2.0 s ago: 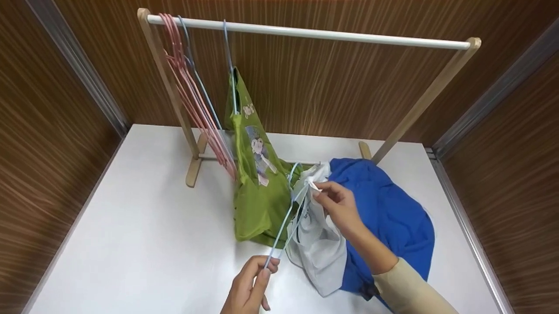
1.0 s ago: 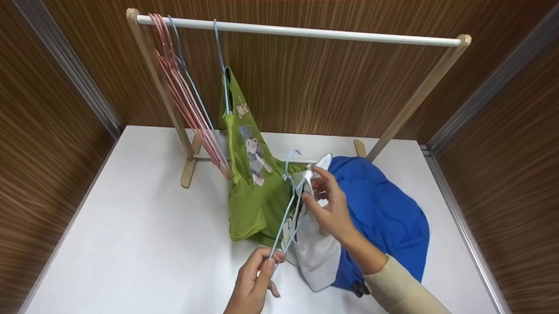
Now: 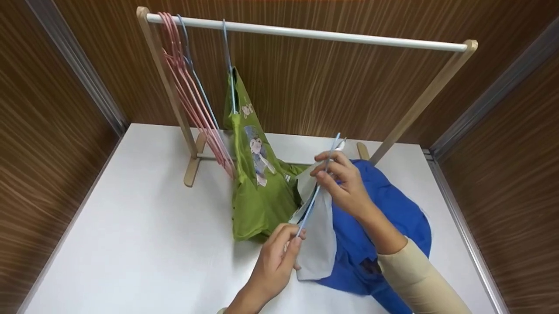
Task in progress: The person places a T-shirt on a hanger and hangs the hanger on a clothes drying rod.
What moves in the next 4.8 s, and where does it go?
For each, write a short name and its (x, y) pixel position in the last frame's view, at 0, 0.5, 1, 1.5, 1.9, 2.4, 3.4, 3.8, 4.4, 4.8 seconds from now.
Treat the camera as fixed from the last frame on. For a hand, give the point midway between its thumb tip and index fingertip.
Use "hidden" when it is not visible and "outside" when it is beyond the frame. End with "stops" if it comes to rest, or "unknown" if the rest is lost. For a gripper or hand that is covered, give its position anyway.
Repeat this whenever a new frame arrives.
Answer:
white sleeveless T-shirt: (318, 231) (314, 215) (317, 212) (313, 211) (311, 211) (310, 212) (313, 223) (314, 225) (312, 220) (310, 219)
light blue hanger: (318, 187) (344, 182) (355, 177) (347, 174) (347, 174) (348, 177) (320, 186) (316, 186) stops
left hand: (307, 235) (306, 221) (307, 238) (308, 256) (297, 253) (292, 242) (305, 224) (306, 226) (301, 233) (300, 234)
right hand: (320, 173) (341, 160) (356, 153) (354, 148) (358, 148) (354, 155) (314, 185) (312, 184) (330, 168) (333, 164)

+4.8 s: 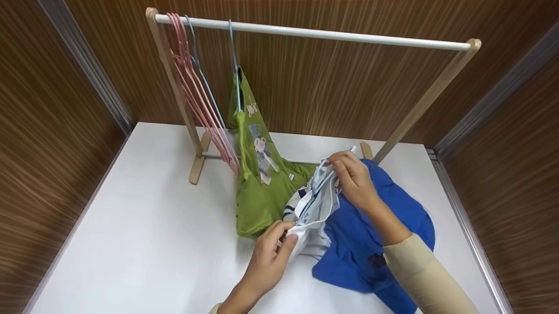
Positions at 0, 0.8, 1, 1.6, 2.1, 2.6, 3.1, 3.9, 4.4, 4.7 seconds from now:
white sleeveless T-shirt: (313, 215) (316, 215) (316, 216) (315, 215) (313, 214) (319, 220) (315, 217) (307, 184) (302, 182) (298, 180)
light blue hanger: (319, 181) (327, 180) (329, 180) (330, 185) (335, 182) (333, 166) (317, 130) (293, 75) (281, 71) (276, 75)
left hand: (303, 230) (301, 227) (304, 235) (312, 239) (315, 244) (320, 232) (318, 180) (301, 112) (290, 105) (286, 109)
right hand: (336, 162) (338, 166) (341, 166) (337, 172) (349, 163) (347, 148) (328, 134) (300, 86) (293, 76) (289, 79)

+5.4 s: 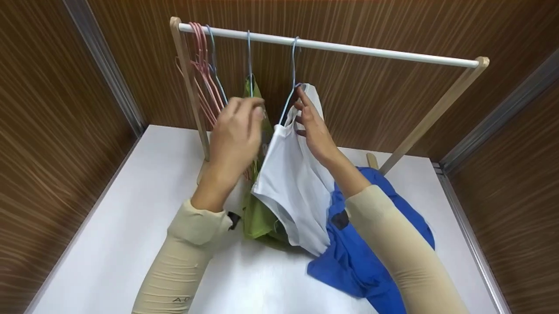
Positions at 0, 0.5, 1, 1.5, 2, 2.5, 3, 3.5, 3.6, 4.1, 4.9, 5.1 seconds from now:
white sleeveless T-shirt: (293, 179) (306, 172) stops
blue T-shirt: (356, 249) (356, 249) (356, 249) (356, 249) (356, 249) (356, 249) (356, 249) (356, 249) (356, 249) (380, 231) stops
light blue hanger: (293, 89) (306, 89) stops
light blue hanger: (218, 80) (218, 80) (221, 83) (227, 80) (233, 68) (233, 96) (224, 137) (299, 159) (311, 168) (347, 203) (350, 223) (351, 221)
left hand: (266, 105) (244, 126) (241, 129) (246, 130) (246, 129) (237, 173) (230, 243) (280, 271) (289, 272) (313, 275) (307, 275) (308, 274)
right hand: (306, 96) (339, 132) (376, 161) (389, 185) (382, 208) (387, 208) (366, 211) (334, 229) (345, 223) (389, 212) (375, 203) (381, 199)

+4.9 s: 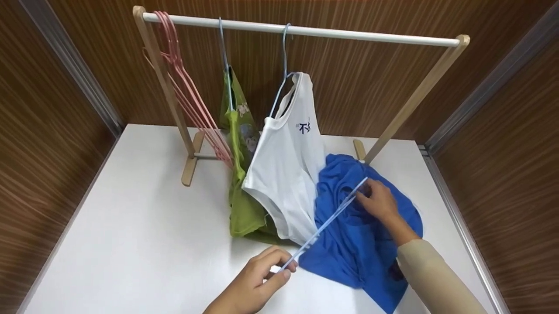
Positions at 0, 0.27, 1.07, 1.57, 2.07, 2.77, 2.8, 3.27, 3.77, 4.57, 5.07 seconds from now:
blue T-shirt: (361, 226) (361, 225) (367, 229) (368, 230) (370, 231) (370, 232) (370, 232) (372, 232) (369, 226) (368, 217) (368, 217)
light blue hanger: (336, 214) (338, 212) (347, 195) (352, 195) (353, 193) (350, 190) (350, 190) (359, 197) (376, 195) (383, 188) (389, 180)
left hand: (297, 268) (298, 267) (313, 259) (320, 260) (325, 259) (327, 251) (328, 251) (345, 248) (357, 238) (363, 262) (361, 274)
right hand: (364, 189) (369, 185) (368, 175) (369, 173) (367, 174) (358, 178) (357, 178) (361, 176) (373, 170) (382, 160) (393, 152)

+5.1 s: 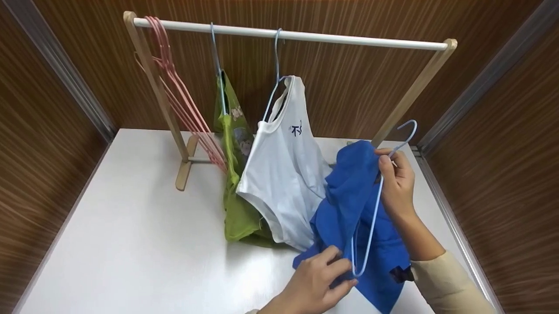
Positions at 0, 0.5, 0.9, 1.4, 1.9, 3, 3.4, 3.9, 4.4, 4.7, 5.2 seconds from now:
blue T-shirt: (360, 220) (361, 222) (366, 223) (367, 224) (366, 232) (369, 233) stops
light blue hanger: (382, 181) (383, 180) (380, 183) (378, 185) (363, 188) (359, 182) (363, 180) (366, 183) (363, 180) stops
left hand: (356, 276) (358, 276) (353, 264) (351, 239) (342, 217) (338, 219) (339, 221) (341, 226) (338, 222) (337, 221) (333, 228)
right hand: (385, 154) (391, 152) (388, 154) (388, 156) (371, 167) (369, 169) (375, 161) (380, 154) (379, 162) (367, 169) (376, 161)

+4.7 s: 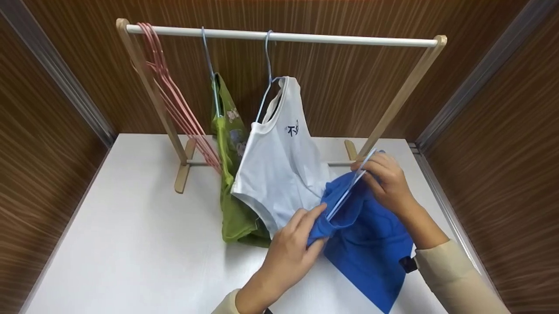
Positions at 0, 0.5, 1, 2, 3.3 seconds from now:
blue T-shirt: (366, 229) (367, 228) (367, 227) (361, 218) (347, 204)
light blue hanger: (357, 178) (359, 174) (361, 171) (348, 142) (340, 81)
left hand: (331, 219) (328, 226) (339, 233) (333, 201) (340, 138)
right hand: (361, 167) (370, 158) (364, 154) (373, 144) (332, 109)

